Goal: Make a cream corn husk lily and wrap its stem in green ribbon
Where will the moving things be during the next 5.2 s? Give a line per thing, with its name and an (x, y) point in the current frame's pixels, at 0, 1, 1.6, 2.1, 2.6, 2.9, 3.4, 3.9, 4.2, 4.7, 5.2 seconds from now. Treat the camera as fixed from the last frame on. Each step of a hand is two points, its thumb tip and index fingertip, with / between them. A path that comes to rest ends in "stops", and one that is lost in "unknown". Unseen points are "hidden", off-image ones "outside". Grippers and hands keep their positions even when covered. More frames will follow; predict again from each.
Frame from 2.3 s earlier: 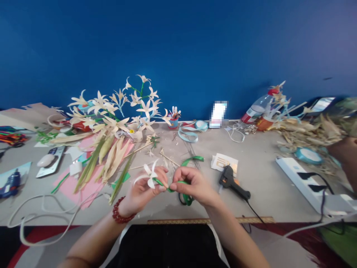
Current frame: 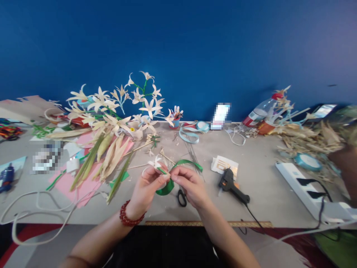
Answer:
green satin ribbon: (167, 188) (168, 191) (168, 181) (167, 182) (166, 188) (168, 191) (173, 194) (168, 192) (169, 191) (167, 179) (167, 180)
right hand: (172, 177)/(173, 181) (173, 176)/(173, 181) (180, 169)/(181, 182) (176, 175)/(173, 178) (170, 183)/(171, 170) (173, 183)/(172, 170) (175, 184)/(171, 172) (173, 184)/(173, 181) (173, 183)/(175, 184) (190, 195)/(192, 197) (191, 199)/(192, 198)

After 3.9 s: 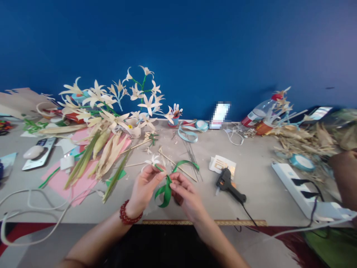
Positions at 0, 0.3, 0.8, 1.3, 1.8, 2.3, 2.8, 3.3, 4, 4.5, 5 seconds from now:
cream corn husk lily with green stem: (154, 162) (155, 162) (155, 161) (157, 161) (160, 156) (166, 165) (167, 165) (170, 165) (169, 166) (169, 162) (169, 162)
green satin ribbon: (166, 191) (168, 191) (166, 178) (165, 179) (167, 177) (172, 181) (171, 189) (171, 191) (172, 192) (170, 186) (166, 188)
black-handled scissors: (179, 198) (179, 198) (181, 189) (181, 190) (190, 201) (190, 176) (184, 171) (186, 170) (185, 170) (188, 166) (192, 165)
left hand: (165, 172)/(163, 171) (165, 173)/(164, 173) (162, 172)/(160, 174) (164, 171)/(160, 174) (167, 168)/(162, 171) (173, 172)/(167, 176) (176, 177)/(171, 180) (175, 180)/(174, 179) (175, 181)/(172, 185) (169, 180)/(166, 180) unknown
right hand: (171, 184)/(171, 180) (172, 182)/(173, 184) (188, 194)/(190, 196) (189, 198)/(190, 197) (188, 215)/(197, 211) (182, 188)/(185, 184) (176, 181)/(182, 177) (177, 180)/(182, 177) (175, 178)/(182, 174) (178, 174)/(185, 172) (182, 174)/(188, 171)

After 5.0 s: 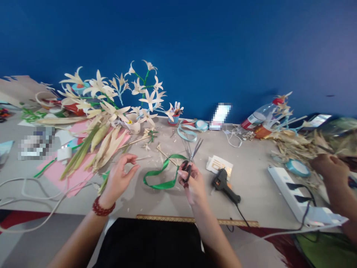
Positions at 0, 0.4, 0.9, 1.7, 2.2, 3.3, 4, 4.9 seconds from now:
cream corn husk lily with green stem: (167, 159) (168, 159) (168, 162) (173, 166) (173, 163) (174, 167) stops
green satin ribbon: (162, 185) (165, 187) (170, 186) (167, 173) stops
black-handled scissors: (190, 162) (189, 164) (188, 164) (183, 165) (193, 208) (183, 208) stops
right hand: (179, 171)/(185, 169) (179, 173)/(183, 169) (178, 173)/(183, 169) (177, 174)/(182, 172) (189, 209)/(195, 219) (182, 205)/(180, 218) (183, 206)/(181, 220) (182, 209)/(187, 224)

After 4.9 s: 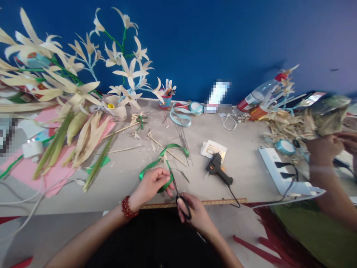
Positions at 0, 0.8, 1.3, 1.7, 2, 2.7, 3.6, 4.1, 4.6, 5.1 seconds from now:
green satin ribbon: (156, 162) (154, 164) (153, 164) (153, 165) (152, 165) (158, 158) (182, 155) (191, 165) (180, 157) (155, 152)
black-handled scissors: (178, 197) (177, 193) (178, 193) (178, 194) (178, 194) (183, 191) (245, 143) (224, 150) (231, 142) (186, 141)
left hand: (172, 176)/(170, 178) (172, 179)/(169, 180) (172, 178)/(168, 180) (170, 178)/(166, 181) (169, 177)/(165, 181) (156, 173)/(156, 176) (218, 120)/(223, 111) (234, 133)/(224, 134) (181, 99)/(176, 114) (137, 151)/(139, 157)
right hand: (176, 198)/(181, 210) (174, 194)/(180, 204) (174, 194)/(181, 204) (174, 196)/(184, 204) (174, 197)/(184, 204) (192, 196)/(177, 204) (248, 149)/(230, 155) (234, 155)/(211, 159) (232, 144)/(224, 152) (189, 146)/(191, 143)

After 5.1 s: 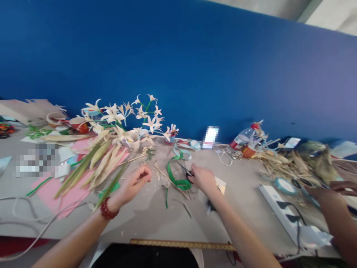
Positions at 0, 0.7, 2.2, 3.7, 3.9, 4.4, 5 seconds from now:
cream corn husk lily with green stem: (166, 185) hidden (185, 173) (176, 169) (175, 171) (169, 172) (165, 174)
black-handled scissors: (187, 172) (181, 169) stops
left hand: (149, 175)/(149, 181) (157, 183)/(159, 187) (165, 194)/(164, 202) (168, 193)/(165, 197) (168, 194)/(166, 196) (168, 192)/(167, 193) (166, 189)/(166, 192)
right hand: (190, 177)/(192, 174) (155, 184)/(155, 164) (177, 178)/(180, 182) (171, 178)/(175, 183) (170, 179)/(174, 184) (167, 180)/(172, 184) (165, 181)/(170, 187)

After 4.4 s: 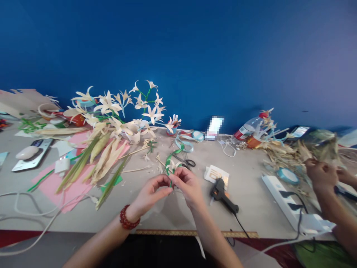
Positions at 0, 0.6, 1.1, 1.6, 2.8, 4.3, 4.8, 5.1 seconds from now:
cream corn husk lily with green stem: (173, 167) (169, 169) (163, 163) (162, 164) (152, 161) hidden hidden hidden
left hand: (172, 187)/(171, 187) (170, 184)/(169, 186) (166, 178)/(164, 180) (166, 179)/(163, 178) (162, 172)/(160, 172) unknown
right hand: (171, 175)/(176, 179) (169, 176)/(175, 181) (167, 180)/(170, 181) (167, 187)/(170, 192) (166, 181)/(168, 185) (145, 189)/(145, 175) (180, 175)/(179, 171) (197, 181)/(197, 182)

